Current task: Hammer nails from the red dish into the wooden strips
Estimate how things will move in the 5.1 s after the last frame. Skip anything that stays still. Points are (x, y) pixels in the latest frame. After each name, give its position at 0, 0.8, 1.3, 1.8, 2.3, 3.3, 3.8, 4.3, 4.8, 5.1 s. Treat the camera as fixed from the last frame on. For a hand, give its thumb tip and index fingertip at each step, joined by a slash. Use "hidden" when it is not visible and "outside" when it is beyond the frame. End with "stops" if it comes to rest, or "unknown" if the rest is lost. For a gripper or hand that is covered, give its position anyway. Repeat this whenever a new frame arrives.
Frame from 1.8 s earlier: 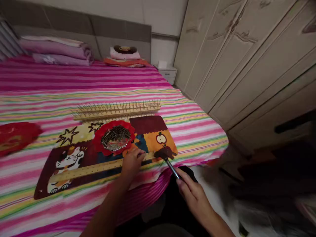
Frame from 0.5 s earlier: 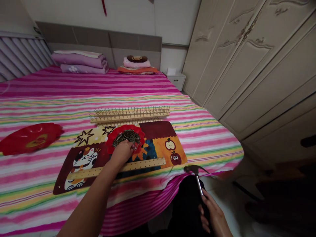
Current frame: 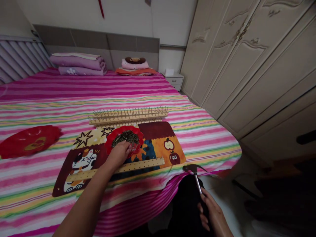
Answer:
claw hammer: (198, 186) (199, 186) (199, 186) (198, 187) (169, 173) (174, 170) (195, 179) (198, 184) stops
small metal nail: hidden hidden hidden hidden hidden hidden hidden hidden (132, 153) (141, 158)
left hand: (130, 148)/(130, 151) (148, 157)/(144, 157) (150, 156)/(146, 156) (150, 158)/(148, 158) (149, 161)/(150, 160) (147, 162)/(149, 162) (145, 161)/(147, 158) (121, 146)/(122, 149) (135, 155)/(132, 155) (144, 159)/(141, 159)
right hand: (201, 192)/(198, 187) (201, 192)/(198, 186) (201, 192)/(198, 186) (200, 194)/(197, 188) (174, 182)/(167, 169) (178, 180)/(172, 168) (196, 189)/(195, 181) (200, 192)/(198, 187) stops

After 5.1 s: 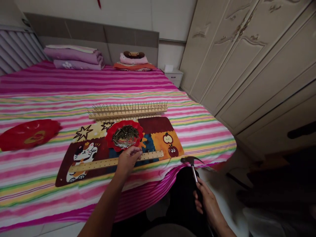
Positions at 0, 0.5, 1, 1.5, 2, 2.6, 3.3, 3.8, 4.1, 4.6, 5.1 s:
claw hammer: (195, 176) (195, 176) (168, 161) (181, 169) (192, 176) stops
small metal nail: hidden hidden hidden hidden hidden hidden (124, 137) (130, 141) (136, 149) (137, 152) (139, 152)
left hand: (144, 151)/(141, 152) (144, 151)/(144, 152) (144, 154)/(145, 154) (143, 155)/(145, 154) (128, 143)/(130, 143) (129, 144)/(130, 145) (125, 138)/(123, 137) (129, 143)/(127, 141) (138, 151)/(135, 148) (138, 152)/(137, 151) (139, 152)/(138, 153)
right hand: (196, 181)/(194, 177) (196, 181)/(194, 177) (173, 170)/(167, 160) (184, 178)/(181, 168) (194, 183)/(193, 179) stops

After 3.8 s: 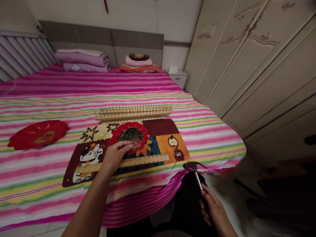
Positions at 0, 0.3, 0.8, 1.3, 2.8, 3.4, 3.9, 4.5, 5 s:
small metal nail: (135, 144) (141, 152) (142, 155) (144, 155) hidden hidden hidden hidden hidden
left hand: (134, 145)/(132, 143) (143, 154)/(140, 151) (143, 155)/(142, 153) (144, 155)/(143, 155) (128, 143)/(128, 144) (127, 142)/(125, 142) (128, 142)/(126, 142) (139, 150)/(136, 148) (140, 155)/(138, 155)

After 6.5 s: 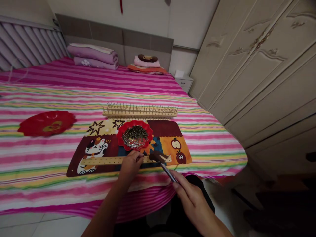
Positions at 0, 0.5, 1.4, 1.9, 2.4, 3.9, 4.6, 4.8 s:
claw hammer: (169, 174) (200, 188) (198, 188) (199, 188) (171, 171) (190, 192) stops
left hand: (142, 158)/(144, 159) (132, 143)/(132, 146) (138, 153)/(135, 152) (141, 155)/(138, 155) (138, 156)/(139, 158) (138, 143)/(136, 144) (130, 155)/(128, 152) (133, 155)/(132, 153)
right hand: (175, 185)/(168, 170) (203, 196)/(200, 190) (201, 195)/(198, 189) (202, 195)/(198, 188) (178, 182)/(171, 170) (194, 200)/(189, 193) stops

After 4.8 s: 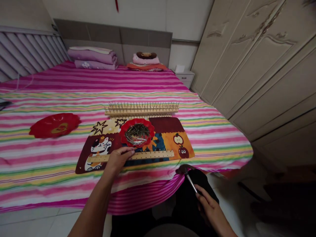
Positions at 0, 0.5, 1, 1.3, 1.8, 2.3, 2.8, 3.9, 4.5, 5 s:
claw hammer: (193, 185) (192, 185) (168, 168) (148, 159) (207, 176) (211, 184) (210, 182) (210, 182) (211, 182) (176, 168)
wooden strip with holes: (132, 156) (132, 156) (132, 156) (132, 156) (130, 156) (145, 154) stops
left hand: (135, 151)/(134, 150) (138, 151)/(136, 152) (137, 153)/(137, 155) (137, 154)/(136, 157) (129, 159)/(130, 153) (146, 157)/(148, 152) (142, 139)/(142, 139) (148, 150)/(145, 150) (148, 150)/(148, 151) (147, 152)/(148, 152)
right hand: (196, 192)/(192, 186) (196, 192)/(192, 185) (174, 177)/(167, 167) (154, 166)/(146, 156) (209, 184)/(208, 177) (211, 186)/(210, 182) (211, 186)/(209, 181) (210, 186)/(209, 180) (211, 186)/(209, 181) (182, 177)/(177, 166)

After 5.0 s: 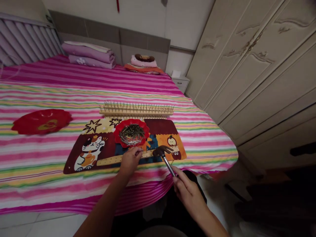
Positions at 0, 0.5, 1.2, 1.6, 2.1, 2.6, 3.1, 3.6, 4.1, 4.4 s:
claw hammer: (169, 168) (165, 168) (186, 184) (186, 184) (186, 184) (186, 184) (164, 167) (166, 169) (187, 183) (187, 183)
left hand: (141, 152)/(142, 153) (141, 152)/(142, 153) (130, 140)/(131, 141) (130, 139)/(132, 140) (135, 153)/(133, 152) (138, 152)/(137, 152) (137, 153)/(138, 153) (137, 153)/(138, 154) (131, 142)/(132, 142) (131, 141)/(132, 142)
right hand: (175, 177)/(170, 166) (171, 178)/(164, 166) (191, 191)/(187, 186) (191, 191)/(187, 185) (190, 192)/(186, 185) (190, 192)/(186, 185) (169, 175)/(163, 165) (171, 178)/(167, 168) (192, 191)/(189, 186) (192, 190)/(188, 185)

